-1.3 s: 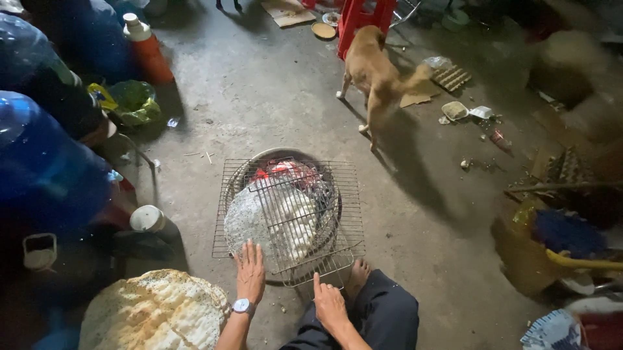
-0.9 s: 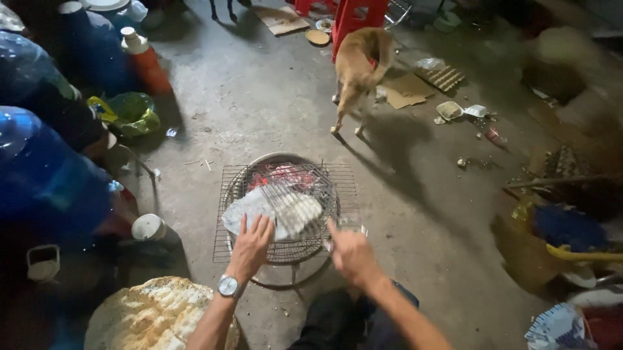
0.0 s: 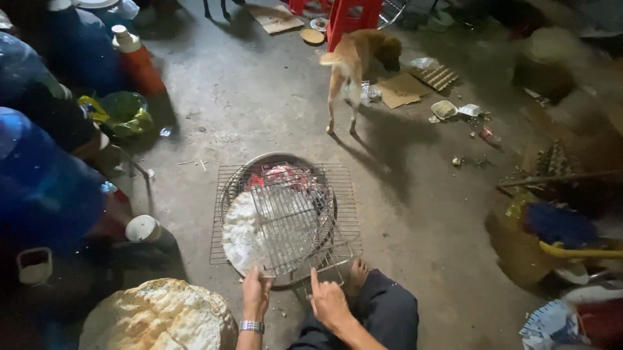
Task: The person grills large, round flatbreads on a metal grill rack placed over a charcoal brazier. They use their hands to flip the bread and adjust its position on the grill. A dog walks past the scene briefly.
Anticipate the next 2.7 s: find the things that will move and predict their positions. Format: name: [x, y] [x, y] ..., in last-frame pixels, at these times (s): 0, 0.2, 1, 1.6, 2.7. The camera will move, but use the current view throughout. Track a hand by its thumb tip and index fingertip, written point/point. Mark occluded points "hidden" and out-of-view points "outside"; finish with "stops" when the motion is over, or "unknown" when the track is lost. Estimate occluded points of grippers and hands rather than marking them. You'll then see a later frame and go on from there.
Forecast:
small wire grill rack with handle: [297, 226] [297, 231] [296, 234] [294, 234] [293, 176]
left hand: [256, 267]/[254, 281] [259, 278]/[262, 279] [261, 284]/[259, 254] [262, 280]/[260, 252] [236, 240]/[236, 238]
right hand: [311, 296]/[312, 267] [306, 302]/[309, 276] [305, 306]/[309, 281] [304, 307]/[307, 282] [331, 181]/[320, 154]

